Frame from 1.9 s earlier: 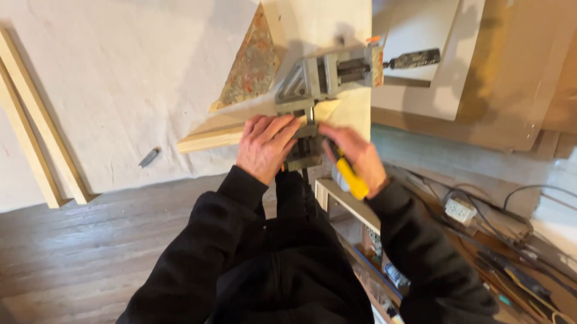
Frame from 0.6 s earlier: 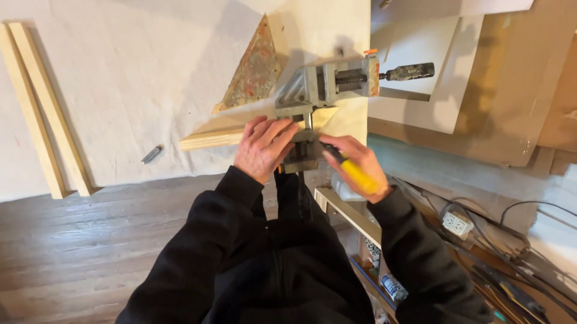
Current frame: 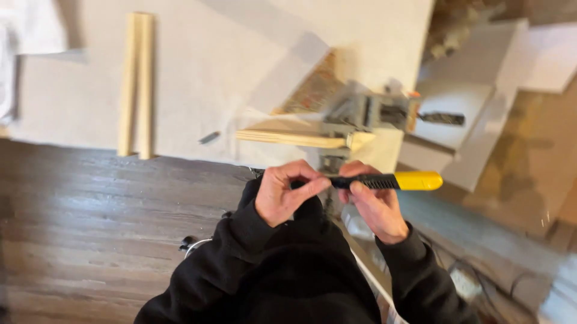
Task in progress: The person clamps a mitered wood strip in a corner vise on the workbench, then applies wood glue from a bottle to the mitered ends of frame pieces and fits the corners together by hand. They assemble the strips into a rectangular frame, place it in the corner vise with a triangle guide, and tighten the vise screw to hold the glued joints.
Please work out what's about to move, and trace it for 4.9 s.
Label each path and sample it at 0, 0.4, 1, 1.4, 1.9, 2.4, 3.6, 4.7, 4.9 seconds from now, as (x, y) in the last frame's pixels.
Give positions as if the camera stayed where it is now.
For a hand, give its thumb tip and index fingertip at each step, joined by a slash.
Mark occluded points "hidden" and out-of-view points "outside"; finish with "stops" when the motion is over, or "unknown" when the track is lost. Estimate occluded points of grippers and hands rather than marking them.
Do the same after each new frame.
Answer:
yellow and black utility knife: (383, 182) (250, 108) (31, 120) stops
white glue bottle with brown nozzle: hidden outside outside outside outside (185, 90) (123, 57) (84, 40) (77, 35)
L-shaped wooden frame piece: (129, 86) (129, 86) (129, 86) (127, 77) outside outside outside outside outside
left hand: (323, 187)/(319, 184) (174, 206)/(184, 212) (155, 128)/(138, 115) (139, 121)/(127, 101) (28, 209)/(18, 192) (63, 196)/(48, 190) (96, 204)/(68, 200) (99, 208)/(68, 202) (101, 208)/(69, 202)
right hand: (360, 187)/(349, 180) (228, 132)/(223, 123) (54, 108)/(30, 94) outside outside (202, 95)/(207, 58) (157, 60)/(192, 17) (133, 63)/(182, 20) (128, 58)/(178, 16)

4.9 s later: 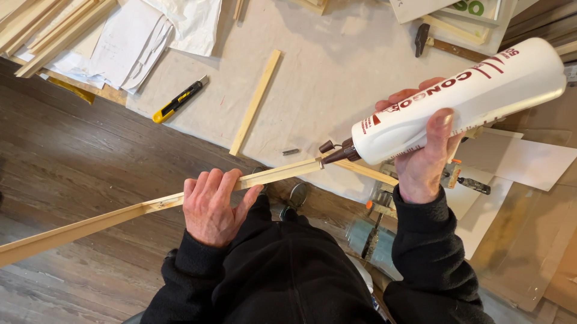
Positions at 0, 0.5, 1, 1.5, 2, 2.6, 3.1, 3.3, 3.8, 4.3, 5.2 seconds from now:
white glue bottle with brown nozzle: (453, 103) (346, 125) (284, 132) (275, 134) (273, 135) (390, 121) (421, 167) (423, 168) (431, 168) (409, 151) (396, 153)
L-shaped wooden frame piece: (167, 202) (238, 179) (230, 177) (225, 182) (224, 181) (171, 162) (199, 120) (198, 119) (219, 99) stops
L-shaped wooden frame piece: (255, 103) (255, 103) (255, 103) (255, 103) (255, 103) (255, 103) (255, 103) (255, 103) (258, 84) (151, 200) (160, 237)
left hand: (260, 186)/(236, 175) (315, 168)/(298, 161) (333, 169)/(319, 133) (334, 169)/(320, 131) (333, 170)/(319, 132) (220, 130)/(221, 119) (229, 92)/(225, 79) (228, 95)/(224, 75) (258, 104)/(257, 86) (207, 183)/(210, 168) (254, 212)/(241, 189)
right hand: (441, 113)/(422, 91) (396, 131)/(375, 81) (329, 136)/(317, 87) (318, 140)/(310, 94) (316, 143)/(307, 96) (468, 143)/(429, 88) (485, 186)/(450, 152) (485, 190)/(452, 160) (492, 186)/(462, 154) (445, 160)/(422, 129) (406, 160)/(394, 128)

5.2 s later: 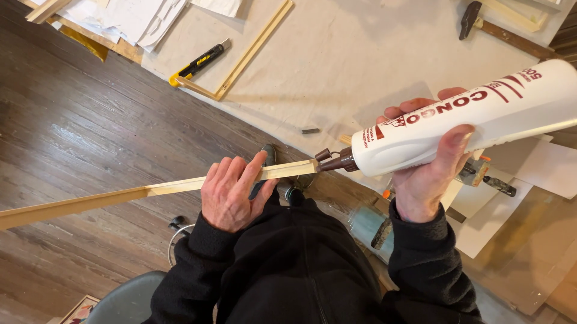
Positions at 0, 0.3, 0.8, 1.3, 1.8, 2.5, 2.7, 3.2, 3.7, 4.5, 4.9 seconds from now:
white glue bottle with brown nozzle: (455, 120) (460, 117) (399, 116) (305, 120) (296, 120) outside outside outside (344, 5) stops
L-shaped wooden frame piece: (176, 187) (173, 187) (210, 186) (238, 175) (239, 177) (213, 190) (179, 199) (163, 190) (158, 179) (186, 210) (185, 216)
left hand: (272, 178)/(262, 151) (274, 177)/(263, 150) (307, 171)/(301, 156) (344, 155)/(336, 124) (346, 153)/(338, 123) (296, 171)/(284, 158) (264, 172)/(251, 156) (248, 162)/(236, 147) (253, 163)/(242, 141) (290, 201)/(282, 174) (291, 207)/(282, 181)
right hand: (462, 131)/(445, 98) (469, 132)/(448, 100) (451, 133)/(432, 72) (320, 134)/(312, 76) (307, 140)/(303, 80) outside (376, 27)/outside (365, 11)/(363, 6) (332, 150)/(313, 137) (369, 194)/(351, 178) (371, 197)/(348, 182)

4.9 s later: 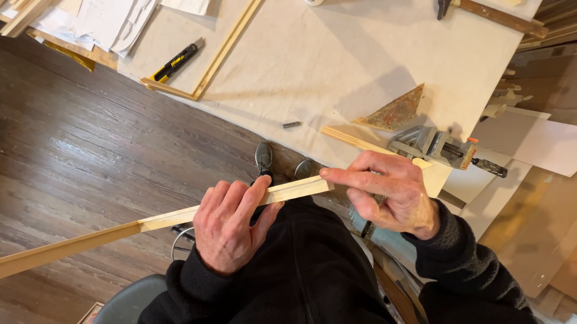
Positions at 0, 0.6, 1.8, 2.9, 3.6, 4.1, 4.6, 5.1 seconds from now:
L-shaped wooden frame piece: (166, 220) (167, 221) (168, 215) (157, 240) (245, 170) (187, 205) (182, 209) (181, 209)
left hand: (277, 201)/(264, 175) (278, 203)/(265, 176) (279, 200)/(267, 173) outside (284, 220)/(264, 176) (255, 200)/(282, 165) (261, 207)/(289, 174) (261, 209)/(287, 175)
right hand: (358, 185)/(331, 171) (363, 185)/(337, 173) (376, 194)/(351, 191) (299, 135)/(306, 77) (273, 174)/(321, 83) (312, 185)/(344, 121) (352, 186)/(335, 175) (356, 185)/(343, 172)

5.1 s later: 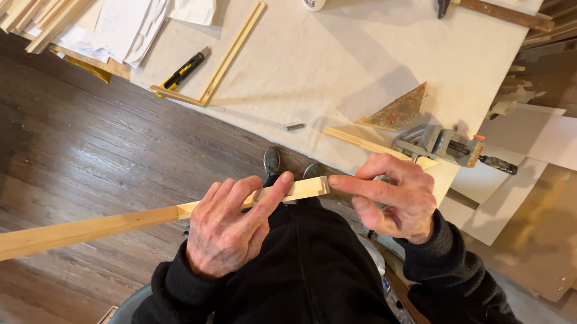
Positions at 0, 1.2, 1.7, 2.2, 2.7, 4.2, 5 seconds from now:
L-shaped wooden frame piece: (183, 212) (177, 213) (177, 211) (177, 212) (178, 211) (320, 142) (458, 87)
left hand: (262, 212)/(286, 178) (260, 210)/(284, 174) (259, 211)/(284, 175) (260, 211)/(285, 173) (260, 212)/(284, 175) (342, 215)/(378, 219) (223, 72)/(202, 44)
right hand: (356, 186)/(341, 174) (353, 194)/(333, 187) (353, 196)/(332, 187) (359, 196)/(340, 185) (357, 194)/(340, 182) (331, 156)/(328, 118) (457, 100)/(497, 79)

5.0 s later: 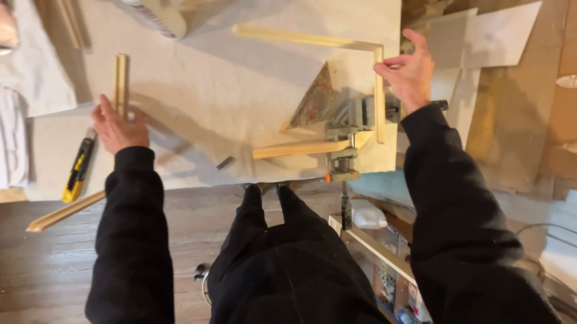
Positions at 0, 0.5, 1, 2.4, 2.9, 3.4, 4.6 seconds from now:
L-shaped wooden frame piece: (120, 108) (122, 118) (65, 233) outside outside stops
L-shaped wooden frame piece: (376, 50) (367, 55) (363, 50) (318, 106) stops
left hand: (139, 115)/(102, 96) (126, 117)/(122, 95) (152, 180)/(152, 156) (169, 263)/(172, 255) (167, 268)/(170, 262) stops
right hand: (378, 65)/(408, 30) (366, 69)/(392, 37) (358, 74)/(362, 55) (291, 244)/(266, 249) (282, 240)/(258, 232) (275, 244)/(253, 233) (284, 242)/(260, 237)

